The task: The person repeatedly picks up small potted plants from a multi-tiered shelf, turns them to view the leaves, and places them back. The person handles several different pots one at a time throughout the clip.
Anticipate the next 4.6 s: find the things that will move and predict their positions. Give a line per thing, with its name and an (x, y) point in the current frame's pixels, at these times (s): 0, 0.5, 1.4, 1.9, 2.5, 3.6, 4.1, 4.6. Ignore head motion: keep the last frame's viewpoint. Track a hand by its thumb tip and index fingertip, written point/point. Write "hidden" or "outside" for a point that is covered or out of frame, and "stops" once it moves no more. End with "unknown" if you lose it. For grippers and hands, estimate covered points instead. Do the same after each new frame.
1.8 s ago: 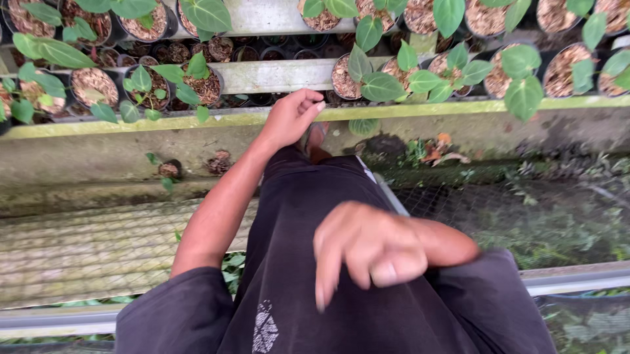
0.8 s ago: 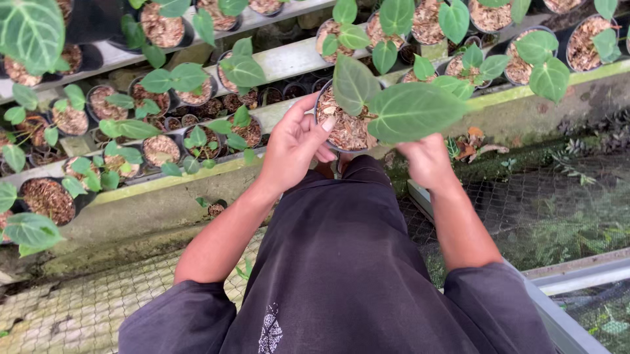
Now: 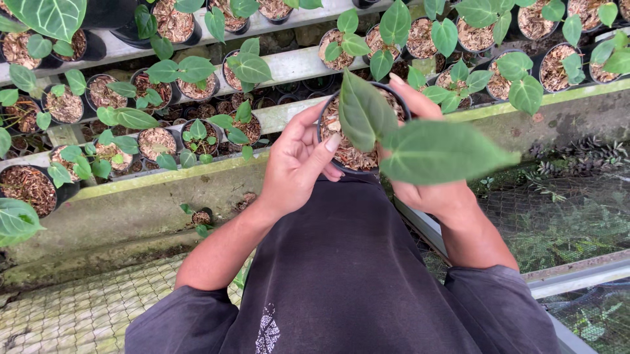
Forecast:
small black pot with a long green leaf and an olive leaf: (362, 128) (353, 128) (283, 117) stops
small black pot with several light green leaves: (337, 49) (337, 49) (337, 49) (337, 49) (337, 49) (288, 60) stops
left hand: (333, 141)/(329, 102) (329, 129)/(329, 99) (242, 97)/(237, 77) (242, 96)/(239, 79) (248, 94)/(247, 76) (249, 102)/(248, 85) (256, 98)/(256, 82) (285, 96)/(285, 80)
right hand: (378, 152)/(381, 120) (382, 128)/(378, 111) (300, 124)/(300, 115) (299, 123)/(300, 114) (349, 83)/(346, 87) (306, 74)/(304, 71) (301, 77)/(302, 76) (319, 101)/(323, 97)

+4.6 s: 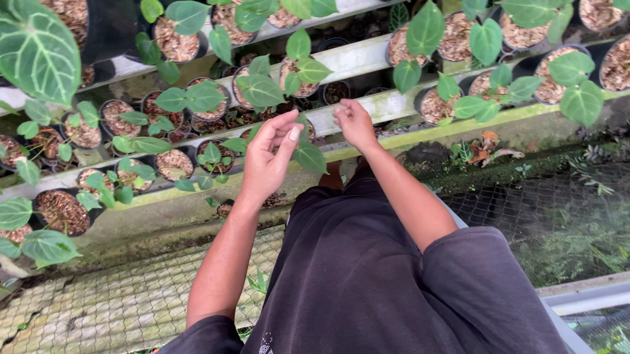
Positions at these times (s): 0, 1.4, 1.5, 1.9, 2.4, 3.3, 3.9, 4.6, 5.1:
small black pot with dark heart-shaped leaves: hidden (395, 17) (397, 52) (380, 193) (337, 225) (335, 259) (338, 246) (361, 222) (364, 220)
left hand: (297, 132)/(298, 113) (372, 26)/(369, 6) (369, 50)/(376, 30) (361, 164)/(380, 144) (334, 202)/(356, 179) (338, 244)/(361, 224) (337, 215)/(359, 200) (342, 200)/(361, 180) (339, 201)/(357, 180)
right hand: (337, 108)/(341, 102) (453, 142)/(447, 134) (485, 126)/(478, 121) (568, 260)/(598, 219) (478, 330)/(409, 268) (451, 334)/(408, 298) outside/(419, 331) (461, 289)/(463, 285) (485, 296)/(473, 282)

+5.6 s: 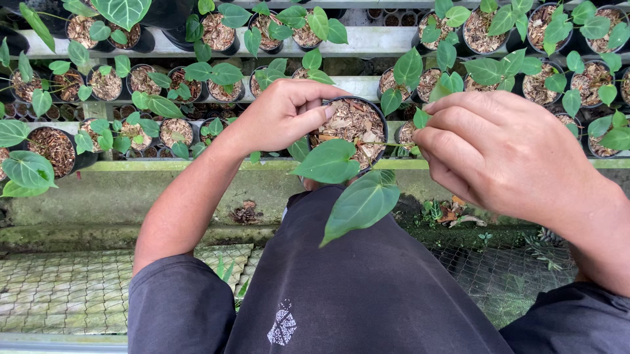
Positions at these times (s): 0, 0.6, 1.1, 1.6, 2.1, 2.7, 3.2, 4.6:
small black pot with dark heart-shaped leaves: (348, 135) (348, 134) (353, 133) (355, 135) (351, 111) (371, 104) (371, 120) (376, 119)
left hand: (329, 112)/(345, 97) (330, 112)/(347, 97) (333, 111)/(347, 96) (338, 114)/(353, 100) (327, 99)/(339, 81) (342, 107)/(346, 83) (344, 124)/(342, 92) (348, 122)/(352, 95)
right hand: (428, 153)/(421, 129) (428, 153)/(407, 126) (433, 140)/(421, 117) (430, 135)/(433, 123) (463, 160)/(469, 150) (429, 196)/(426, 173) (420, 206)/(425, 187) (455, 196)/(427, 174)

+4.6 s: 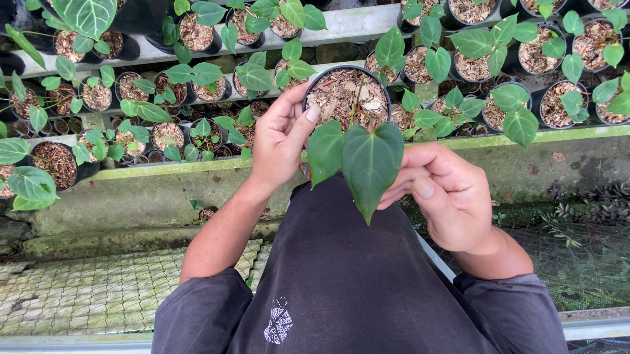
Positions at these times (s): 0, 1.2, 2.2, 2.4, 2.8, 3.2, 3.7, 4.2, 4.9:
small black pot with dark heart-shaped leaves: (346, 106) (347, 69) outside stops
left hand: (314, 111)/(317, 83) (337, 100)/(324, 79) (322, 41)/(325, 22) (327, 42)/(331, 27) (331, 40)/(336, 25) (335, 22)/outside (328, 2)/outside (319, 9)/outside (316, 22)/(317, 7)
right hand: (417, 180)/(391, 159) (373, 116)/(369, 112) outside outside outside outside outside outside outside

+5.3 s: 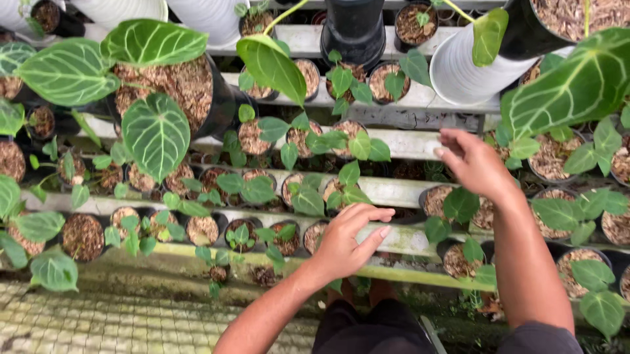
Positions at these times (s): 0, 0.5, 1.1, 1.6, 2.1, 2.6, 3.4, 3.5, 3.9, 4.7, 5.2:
small black pot with one large and one small green leaf: (440, 203) (440, 203) (440, 203) (440, 203) (440, 203) (440, 203) (428, 199) (428, 199) (438, 214) (510, 331) (505, 335)
left hand: (386, 231)/(389, 215) (386, 276)/(388, 259) (331, 284)/(334, 266) (276, 276)/(282, 261) (297, 282)/(304, 267) (387, 262)/(390, 245) (405, 196)/(405, 185) (406, 196)/(406, 186) (414, 210)/(410, 198) (464, 327)/(457, 298) (460, 334)/(451, 304)
right hand: (440, 151)/(443, 133) (417, 247)/(421, 248) (389, 247)/(396, 246) (338, 251)/(345, 250) (342, 270)/(350, 268) (427, 324)/(433, 323) (498, 341)/(503, 342) (498, 338)/(502, 341) (502, 329)/(504, 325) (556, 337)/(537, 303) (552, 343)/(529, 316)

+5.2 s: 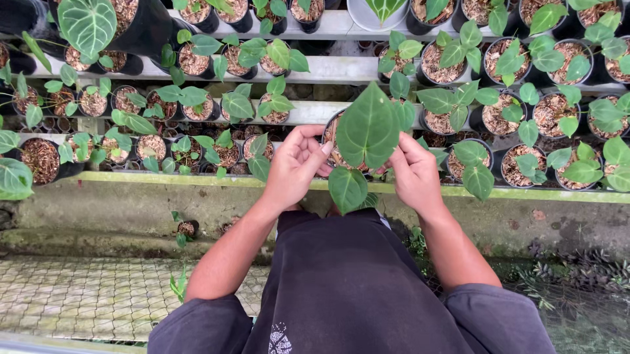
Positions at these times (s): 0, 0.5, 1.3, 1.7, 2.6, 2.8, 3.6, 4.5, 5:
small black pot with one large and one small green leaf: (356, 143) (295, 150) (314, 148) (350, 80) (332, 69) (329, 71) (325, 70) (329, 72) hidden
left hand: (327, 148)/(325, 133) (262, 156)/(262, 135) (233, 158)/(243, 138) (190, 123)/(196, 104) (253, 119)/(258, 106) (259, 118)/(264, 105) (256, 122)/(262, 111) (250, 122)/(255, 109) (252, 117)/(259, 105)
right hand: (390, 146)/(378, 134) (336, 157)/(327, 142) (329, 168)/(326, 163) (362, 93)/(356, 95) (346, 70)/(342, 68) (343, 71)/(339, 68) (339, 72)/(336, 68) (339, 68)/(338, 66) unknown

